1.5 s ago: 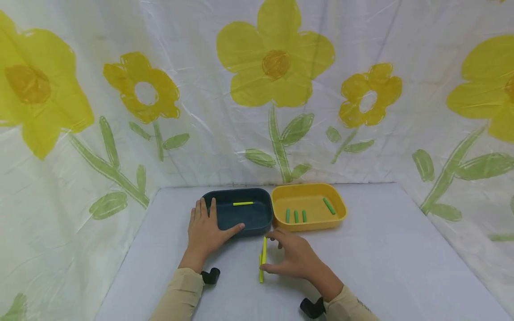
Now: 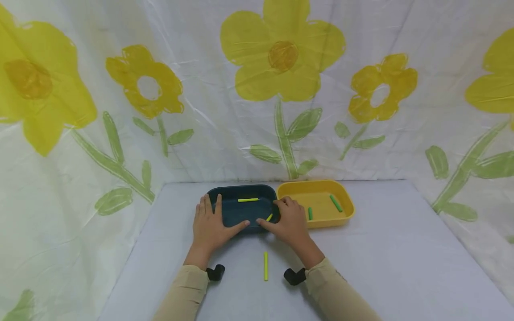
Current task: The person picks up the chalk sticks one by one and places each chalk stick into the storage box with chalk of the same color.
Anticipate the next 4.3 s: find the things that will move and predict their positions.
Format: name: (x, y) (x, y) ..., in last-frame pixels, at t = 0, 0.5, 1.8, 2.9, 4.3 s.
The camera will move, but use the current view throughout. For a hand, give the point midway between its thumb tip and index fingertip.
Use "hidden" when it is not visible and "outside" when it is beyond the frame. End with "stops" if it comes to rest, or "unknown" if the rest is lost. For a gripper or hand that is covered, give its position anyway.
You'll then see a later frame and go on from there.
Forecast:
yellow chalk stick: (270, 217) (247, 206) stops
yellow chalk stick: (266, 266) (266, 266) (265, 265) (265, 212) (252, 215)
right hand: (262, 213) (261, 240) (258, 268) (260, 212) (296, 213)

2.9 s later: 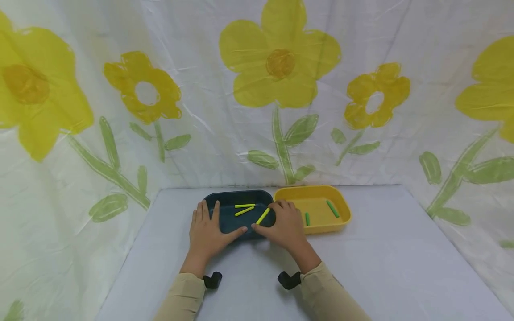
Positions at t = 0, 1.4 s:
yellow chalk stick: (263, 217) (250, 220)
right hand: (257, 217) (293, 217)

